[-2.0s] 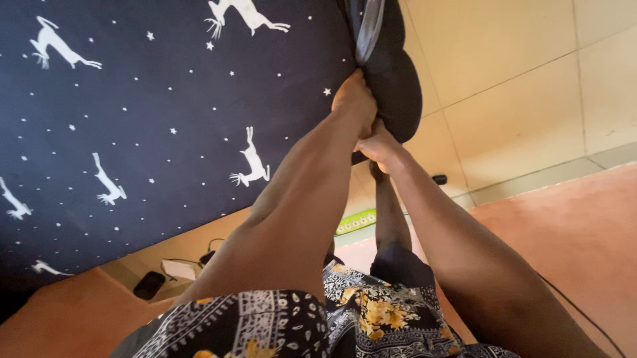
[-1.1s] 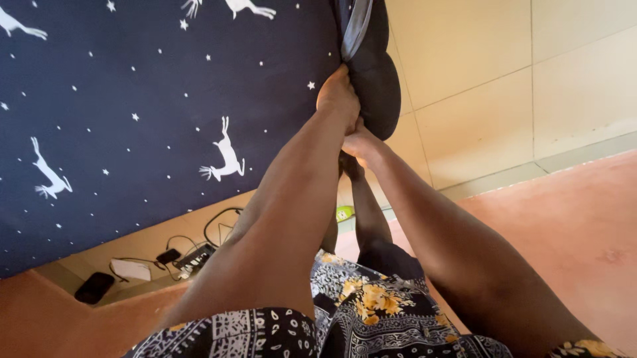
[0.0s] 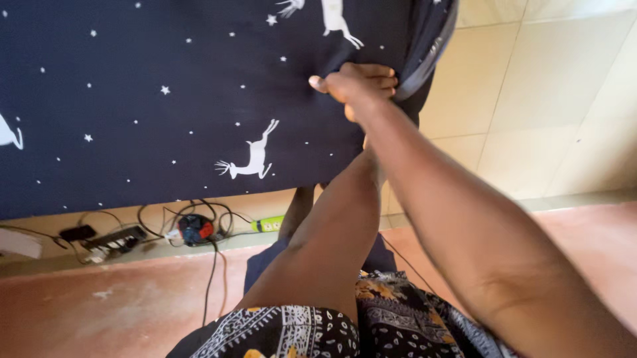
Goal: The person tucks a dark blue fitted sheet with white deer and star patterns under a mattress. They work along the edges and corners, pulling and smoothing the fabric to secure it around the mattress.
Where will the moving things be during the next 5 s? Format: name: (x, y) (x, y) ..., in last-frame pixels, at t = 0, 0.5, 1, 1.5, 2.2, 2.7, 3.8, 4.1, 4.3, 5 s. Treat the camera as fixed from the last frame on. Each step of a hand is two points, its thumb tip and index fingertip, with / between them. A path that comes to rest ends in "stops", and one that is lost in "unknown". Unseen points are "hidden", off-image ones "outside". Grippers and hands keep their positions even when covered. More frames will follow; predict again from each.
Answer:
dark blue sheet with white deer and stars: (209, 99) (235, 96) (303, 63) (319, 48) (292, 58) (308, 48) (312, 33) (306, 47) (297, 85) (260, 41)
left hand: (391, 114)/(410, 115) (399, 109)/(417, 102) (385, 110)/(390, 102) (395, 110)/(392, 102) (357, 178)/(355, 176) (364, 167)/(365, 170) (321, 160)/(342, 129) (336, 163)/(342, 142) (334, 191)/(329, 180) (238, 171)/(267, 147)
right hand: (314, 76)/(395, 71) (322, 76)/(399, 80) (316, 82)/(322, 95) (307, 80)/(319, 103) (378, 143)/(386, 123) (367, 142)/(372, 135) (412, 75)/(426, 88) (378, 71)/(389, 77) (325, 125)/(335, 122) (290, 145)/(233, 100)

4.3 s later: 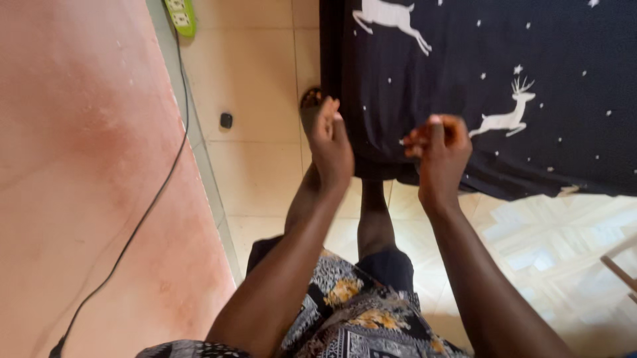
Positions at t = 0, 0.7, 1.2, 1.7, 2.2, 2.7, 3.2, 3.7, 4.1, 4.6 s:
dark blue sheet with white deer and stars: (488, 94) (515, 49) (529, 2) (523, 21) (525, 37) outside (543, 7) (513, 53) (513, 91) (517, 126)
left hand: (337, 114)/(328, 99) outside/(349, 7) outside (357, 3)/outside outside outside outside (379, 98)/(347, 76) (350, 129)/(348, 126) (374, 149)/(355, 133)
right hand: (434, 115)/(429, 123) (383, 56)/outside (378, 53)/outside (382, 56)/outside (377, 57)/outside (377, 58)/(446, 3) (380, 58)/(449, 6) (381, 52)/outside (382, 47)/outside (464, 183)/(455, 183)

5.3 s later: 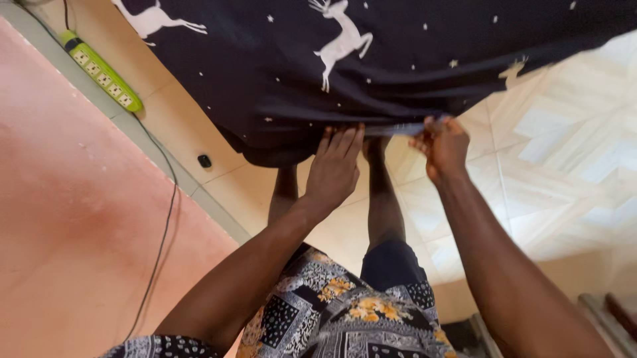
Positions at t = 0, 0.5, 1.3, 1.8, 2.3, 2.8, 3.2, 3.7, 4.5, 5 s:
dark blue sheet with white deer and stars: (348, 60) (349, 38) (337, 33) (323, 50) (325, 53) (323, 52) (330, 43) (339, 7) (357, 2) (362, 4)
left hand: (353, 163)/(358, 126) (376, 142)/(361, 123) (399, 120)/(364, 122) (397, 121)/(366, 97) (398, 121)/(367, 109) (425, 164)/(416, 123) (417, 138)/(415, 87) (465, 87)/(415, 87) (428, 120)/(403, 82) (430, 119)/(409, 84)
right hand: (428, 121)/(429, 122) (430, 103)/(426, 98) (443, 63)/(440, 79) (468, 61)/(459, 74) (447, 99)/(432, 110) (473, 69)/(474, 70) (617, 56)/(620, 58) (471, 75)/(465, 75) (516, 36)/(512, 46) (514, 40)/(510, 49)

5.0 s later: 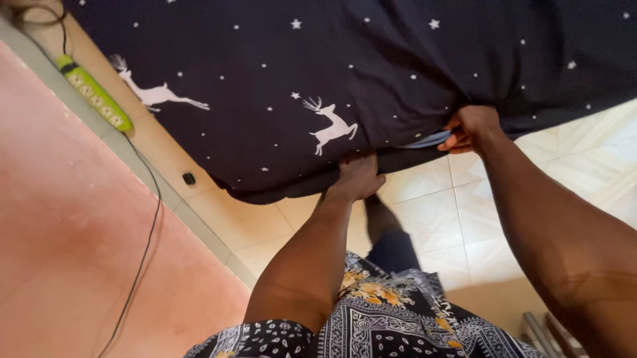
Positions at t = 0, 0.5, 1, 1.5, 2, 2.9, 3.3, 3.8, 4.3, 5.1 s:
dark blue sheet with white deer and stars: (333, 80) (363, 61) (393, 70) (406, 81) (410, 74) (417, 62) (423, 69) (415, 85) (422, 86) (440, 76)
left hand: (384, 177)/(370, 145) (384, 179)/(370, 147) (386, 175)/(370, 154) (389, 176)/(370, 143) (457, 191)/(429, 154) (505, 122)/(459, 142) (505, 120)/(461, 136) (510, 123)/(465, 132) (477, 138)/(455, 125) (513, 150)/(506, 109)
right hand: (450, 123)/(447, 129) (447, 124)/(450, 139) (448, 122)/(450, 139) (532, 90)/(512, 115) (548, 82)/(537, 106) (532, 82)/(522, 104) (537, 83)/(524, 107) outside/(627, 74) outside/(634, 75) outside/(625, 78)

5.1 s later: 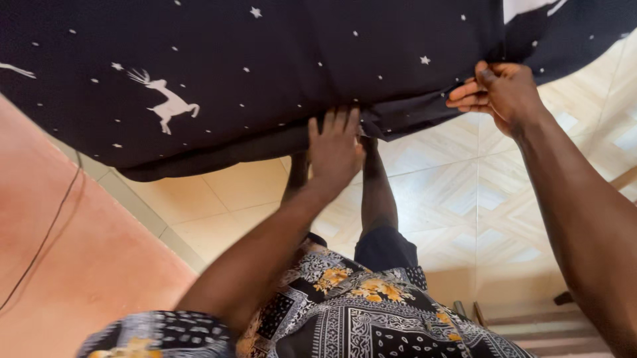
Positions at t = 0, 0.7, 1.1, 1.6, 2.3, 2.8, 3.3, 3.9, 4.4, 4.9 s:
dark blue sheet with white deer and stars: (289, 65) (292, 45) (291, 47) (295, 55) (334, 60) (342, 65) (344, 59) (334, 62) (325, 49) (314, 25)
left hand: (361, 147)/(353, 105) (383, 122)/(375, 124) (384, 123)/(372, 116) (387, 121)/(373, 112) (409, 99)/(366, 110) (396, 107)/(359, 87) (382, 96)/(359, 103) (406, 151)/(410, 121) (427, 124)/(428, 85) (489, 86)/(438, 101)
right hand: (480, 62)/(465, 83) (478, 64)/(462, 83) (478, 61)/(464, 82) (480, 53)/(469, 76) (446, 124)/(431, 135) (494, 83)/(489, 87) (485, 87)/(495, 96) (532, 58)/(543, 55) (531, 56)/(542, 50) (526, 47)/(519, 52)

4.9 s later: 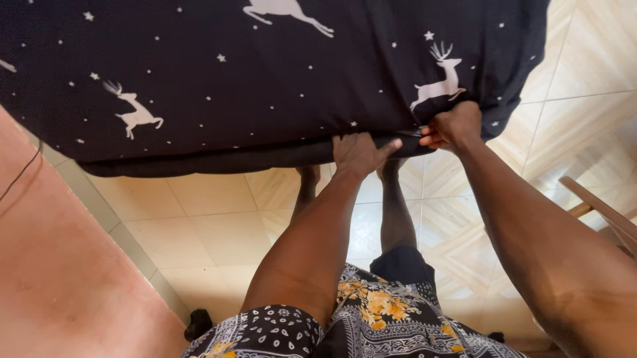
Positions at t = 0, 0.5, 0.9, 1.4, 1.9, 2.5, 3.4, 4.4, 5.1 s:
dark blue sheet with white deer and stars: (274, 72) (282, 77) (288, 75) (288, 77) (285, 76) (298, 67) (308, 57) (287, 87) (289, 90)
left hand: (403, 146)/(369, 150) (404, 125)/(367, 123) (403, 119)/(365, 120) (403, 129)/(366, 124) (422, 178)/(417, 154) (488, 155)/(449, 139) (490, 138)/(461, 120) (466, 166)/(476, 143) (468, 166)/(482, 138)
right hand: (435, 121)/(431, 124) (438, 123)/(439, 130) (456, 144)/(444, 150) (490, 115)/(496, 104) (489, 111)/(497, 99) (484, 118)/(481, 115) (487, 109)/(493, 114) (516, 72)/(515, 86) (503, 69)/(508, 75)

